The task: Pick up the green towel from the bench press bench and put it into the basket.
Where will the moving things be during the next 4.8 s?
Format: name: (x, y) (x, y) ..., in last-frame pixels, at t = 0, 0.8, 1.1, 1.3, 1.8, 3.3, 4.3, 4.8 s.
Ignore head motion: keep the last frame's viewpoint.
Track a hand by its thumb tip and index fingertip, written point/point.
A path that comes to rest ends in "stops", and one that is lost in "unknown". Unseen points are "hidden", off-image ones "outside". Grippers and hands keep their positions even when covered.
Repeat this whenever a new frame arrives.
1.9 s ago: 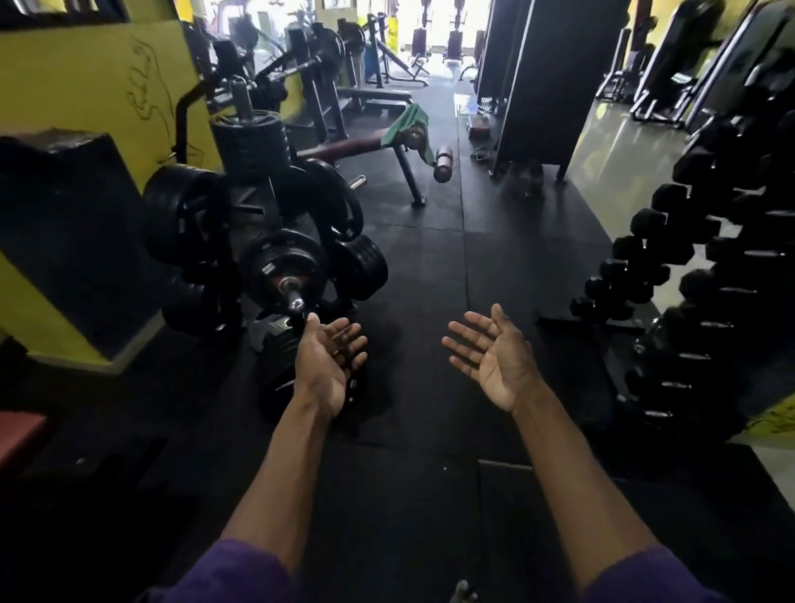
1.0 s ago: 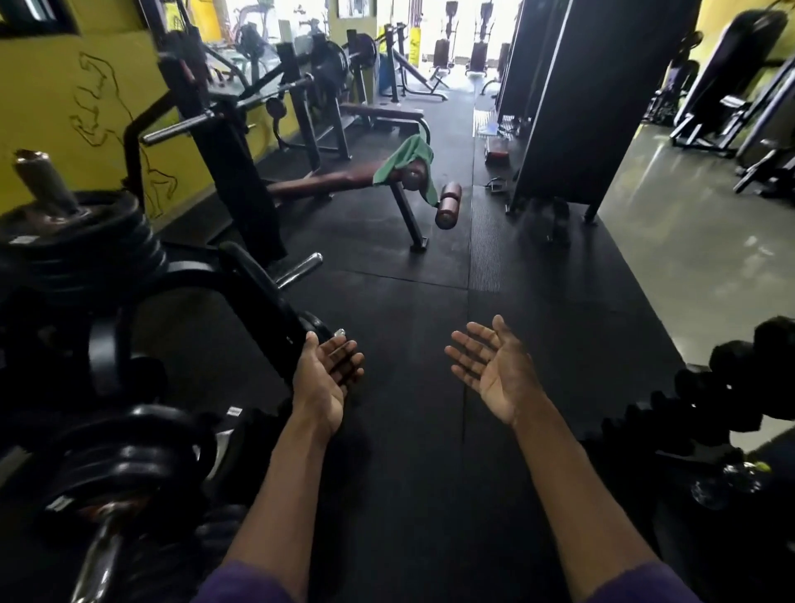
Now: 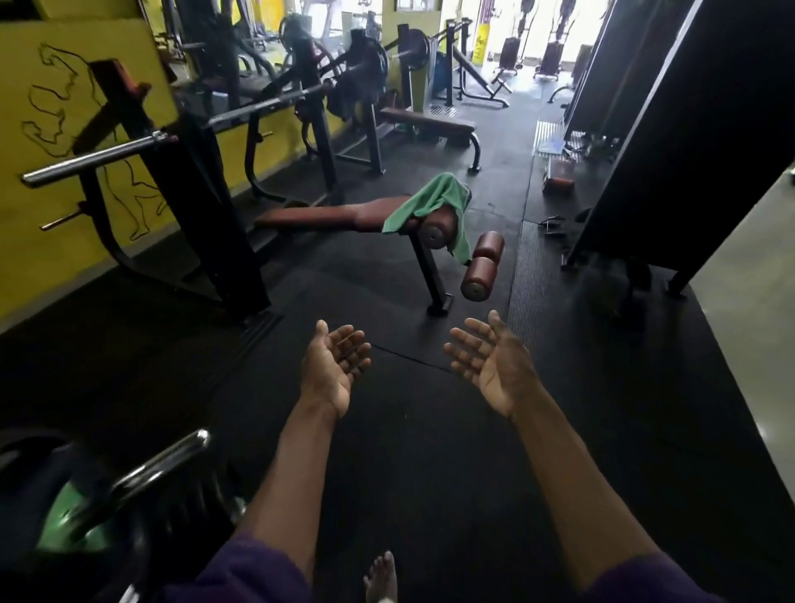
green towel: (435, 199) (435, 199) (435, 199) (435, 199) (435, 199) (446, 189) (427, 240) (343, 211)
left hand: (325, 322)/(357, 330) (410, 187)/(425, 198) (427, 166)/(439, 175) (429, 161)/(442, 166) (424, 139)/(434, 145) (443, 171)/(443, 171) (413, 194)/(415, 200) (331, 176)/(323, 180)
right hand: (487, 314)/(462, 325) (492, 186)/(479, 196) (495, 166)/(483, 177) (491, 160)/(480, 170) (472, 140)/(465, 150) (450, 140)/(447, 151) (396, 147)/(392, 162) (330, 137)/(328, 150)

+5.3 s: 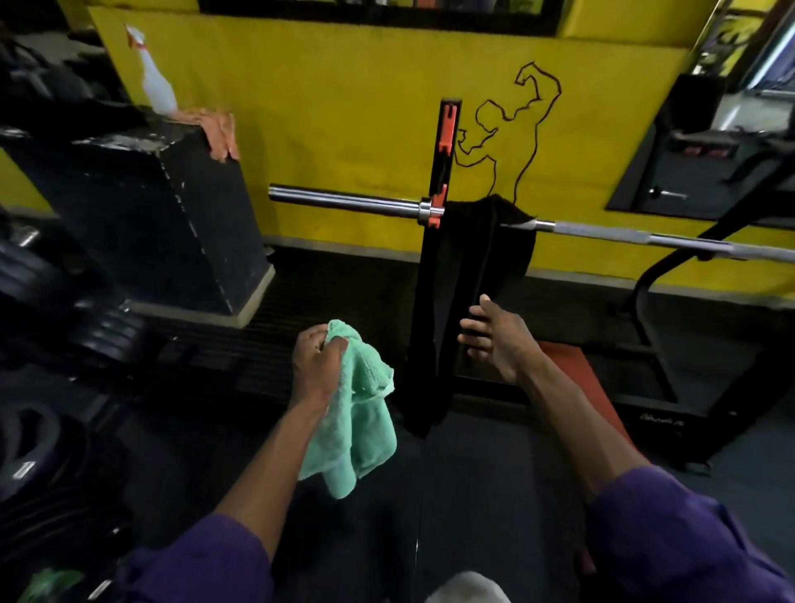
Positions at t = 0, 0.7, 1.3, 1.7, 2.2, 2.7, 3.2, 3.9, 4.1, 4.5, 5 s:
green towel: (353, 408) (393, 280) (391, 286) (380, 301) (297, 424) outside hidden hidden hidden hidden hidden
black towel: (470, 274) (470, 274) (451, 279) (459, 278) (435, 295) (320, 517) outside outside outside outside outside
left hand: (345, 335)/(344, 333) (372, 241)/(374, 241) (375, 237)/(375, 237) (353, 256)/(356, 254) (259, 382)/(263, 376) outside unknown
right hand: (481, 291)/(467, 306) (460, 229)/(477, 194) (491, 212)/(483, 209) (491, 230)/(480, 220) (441, 307)/(429, 289) (302, 544)/(287, 535) outside unknown

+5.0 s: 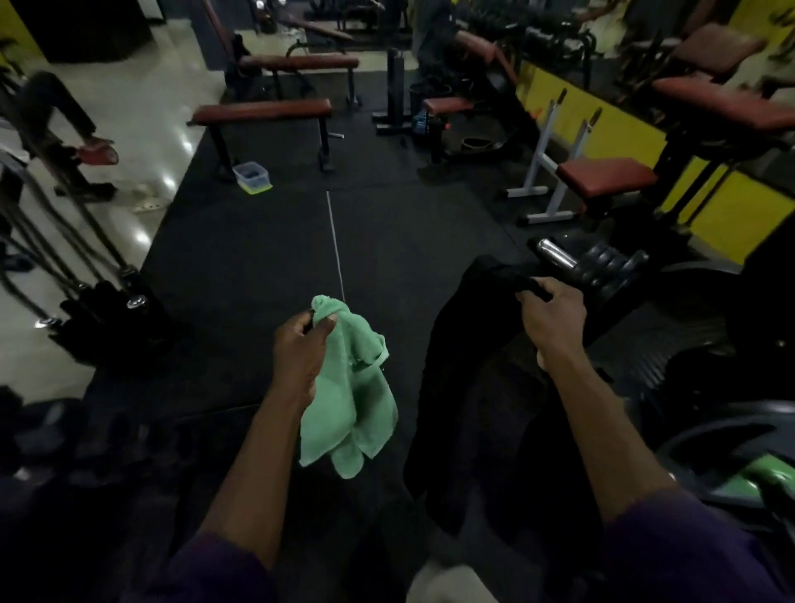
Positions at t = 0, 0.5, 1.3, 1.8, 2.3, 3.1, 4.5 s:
green towel: (348, 385) (353, 224) (357, 126) (365, 103) (361, 81) (358, 54) (373, 27)
black towel: (475, 385) (424, 235) (407, 135) (405, 105) (395, 83) (384, 55) (389, 28)
left hand: (336, 311)/(340, 310) (341, 181)/(345, 178) (352, 99)/(354, 96) (359, 77)/(360, 78) (354, 58)/(355, 58) (354, 35)/(356, 36) (372, 17)/(373, 16)
right hand: (514, 282)/(512, 279) (460, 174)/(457, 171) (427, 96)/(423, 92) (420, 69)/(418, 66) (409, 52)/(407, 48) (395, 33)/(394, 29) (403, 14)/(401, 10)

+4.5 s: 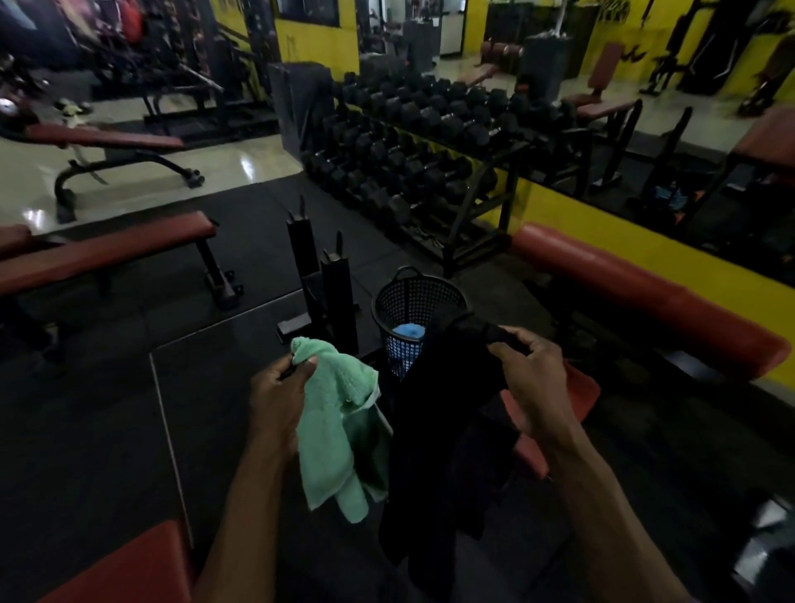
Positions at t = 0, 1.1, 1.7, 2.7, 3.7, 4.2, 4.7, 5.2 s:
green towel: (338, 423) (400, 257) (411, 273) stops
black towel: (447, 441) (419, 274) (421, 241) (425, 189) (401, 278) (410, 305) (410, 313) (417, 304)
left hand: (314, 360)/(318, 353) (384, 170)/(387, 173) (384, 200)/(386, 202) (410, 167)/(416, 163) (377, 246)/(377, 248) (372, 297)/(370, 295) (367, 309)/(365, 311) (401, 294)/(403, 293)
right hand: (489, 345)/(482, 334) (457, 236)/(453, 221) (452, 203)/(454, 193) (447, 106)/(457, 105) (414, 277)/(428, 284) (428, 321)/(438, 322) (423, 322)/(438, 330) (416, 310)/(420, 314)

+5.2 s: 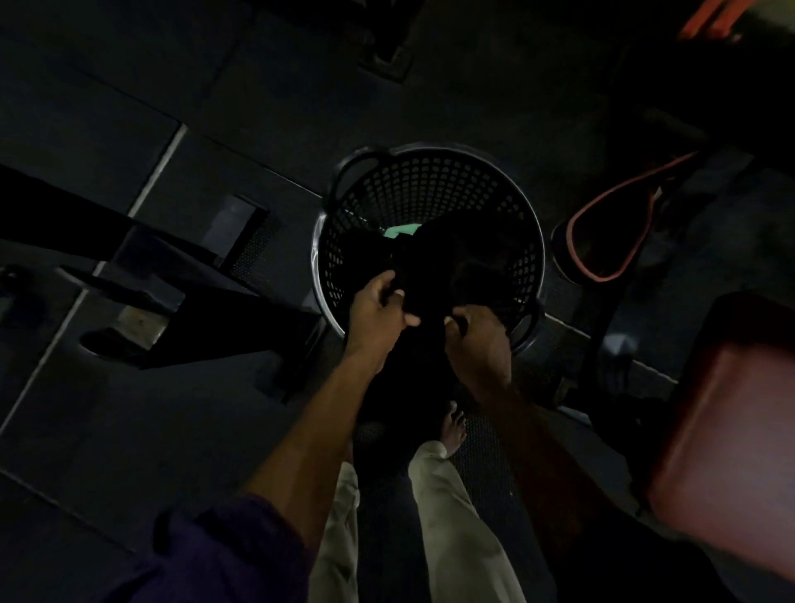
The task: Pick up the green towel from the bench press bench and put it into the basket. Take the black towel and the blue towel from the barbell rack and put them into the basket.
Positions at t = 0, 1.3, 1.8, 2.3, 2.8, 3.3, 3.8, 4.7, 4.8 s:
black towel: (435, 280) (418, 252) (436, 268) (438, 271) (438, 271) hidden hidden hidden hidden
left hand: (399, 295)/(394, 273) (369, 324)/(380, 318) (362, 305)/(368, 296) (371, 303)/(380, 296) (598, 321)/(590, 360) unknown
right hand: (452, 319)/(458, 310) (413, 309)/(424, 254) (402, 306)/(403, 261) (411, 288)/(421, 274) (754, 409)/(680, 359) unknown

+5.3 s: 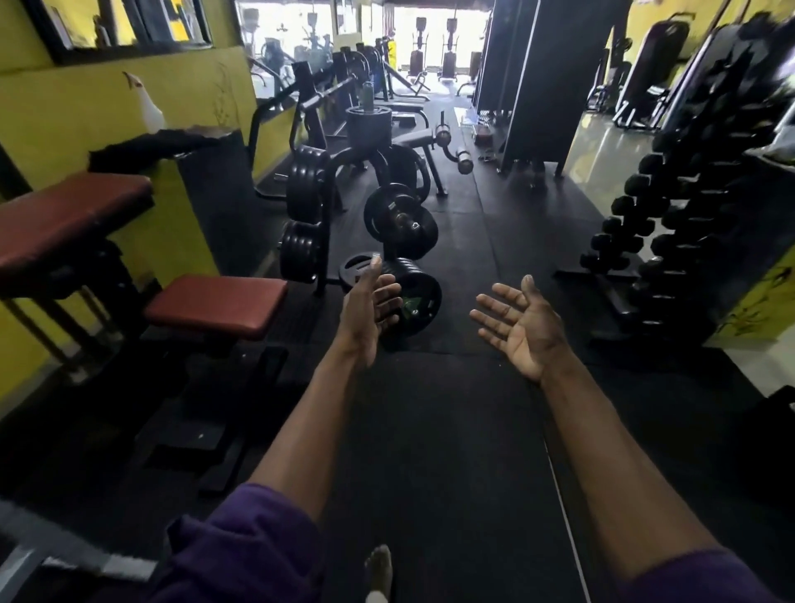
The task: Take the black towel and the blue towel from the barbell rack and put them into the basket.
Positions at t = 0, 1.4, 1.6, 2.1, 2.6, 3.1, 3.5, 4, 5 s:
left hand: (382, 255)/(402, 276) (495, 129)/(505, 140) (496, 119)/(507, 129) (506, 105)/(514, 113) (500, 100)/(506, 107) (497, 89)/(503, 96) (494, 78)/(497, 85) (483, 77)/(487, 83) (453, 73)/(455, 76)
right hand: (521, 271)/(489, 284) (556, 126)/(542, 135) (556, 122)/(544, 130) (548, 109)/(538, 116) (536, 99)/(527, 106) (528, 90)/(520, 96) (520, 80)/(513, 85) (505, 75)/(499, 82) (465, 66)/(461, 71)

